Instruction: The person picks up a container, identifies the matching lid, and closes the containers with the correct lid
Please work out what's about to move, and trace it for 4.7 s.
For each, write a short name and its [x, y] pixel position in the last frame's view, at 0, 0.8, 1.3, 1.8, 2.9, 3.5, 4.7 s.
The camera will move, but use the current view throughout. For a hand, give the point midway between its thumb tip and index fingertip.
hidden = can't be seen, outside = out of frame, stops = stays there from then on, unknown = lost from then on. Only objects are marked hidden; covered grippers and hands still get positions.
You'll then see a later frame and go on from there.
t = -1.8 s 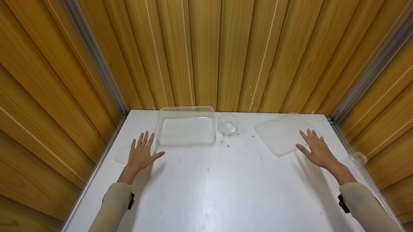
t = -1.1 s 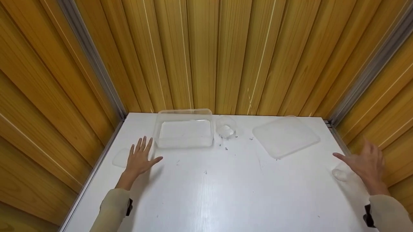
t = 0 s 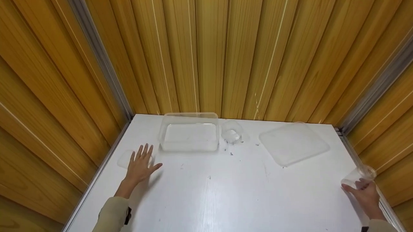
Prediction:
clear cylindrical plastic jar: [359, 177] [345, 175] [303, 162] [255, 162] [245, 161] stops
small round translucent lid: hidden hidden hidden hidden [148, 159] [147, 159] [162, 153]
right hand: [356, 182] [341, 182] [301, 168] [257, 168] [248, 171] stops

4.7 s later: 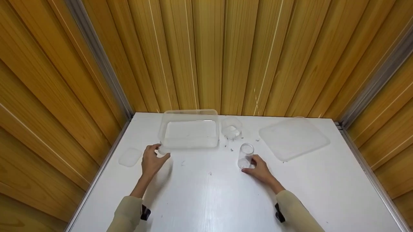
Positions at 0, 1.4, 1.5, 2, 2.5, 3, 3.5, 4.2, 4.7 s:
small round translucent lid: [163, 151] [214, 141] [216, 141] [221, 141] [230, 144] [237, 146] [237, 148] stops
left hand: [168, 151] [222, 143] [223, 143] [227, 143] [235, 146] [241, 148] [242, 150] stops

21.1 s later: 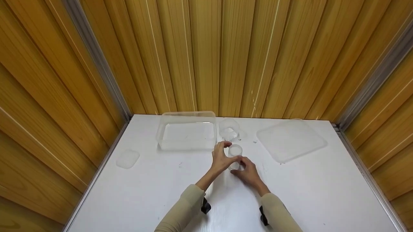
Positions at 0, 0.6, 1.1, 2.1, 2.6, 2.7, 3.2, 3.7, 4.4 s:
clear cylindrical plastic jar: [235, 157] [235, 157] [234, 157] [234, 157] [235, 158] [235, 158] [244, 165] [279, 170] [335, 165]
small round translucent lid: [236, 150] [235, 150] [235, 150] [235, 150] [236, 151] [236, 151] [245, 158] [282, 162] [342, 157]
left hand: [239, 153] [240, 152] [239, 152] [241, 153] [240, 154] [240, 154] [228, 155] [198, 157] [182, 160]
right hand: [237, 167] [236, 166] [236, 166] [234, 166] [236, 167] [236, 168] [244, 172] [279, 177] [332, 171]

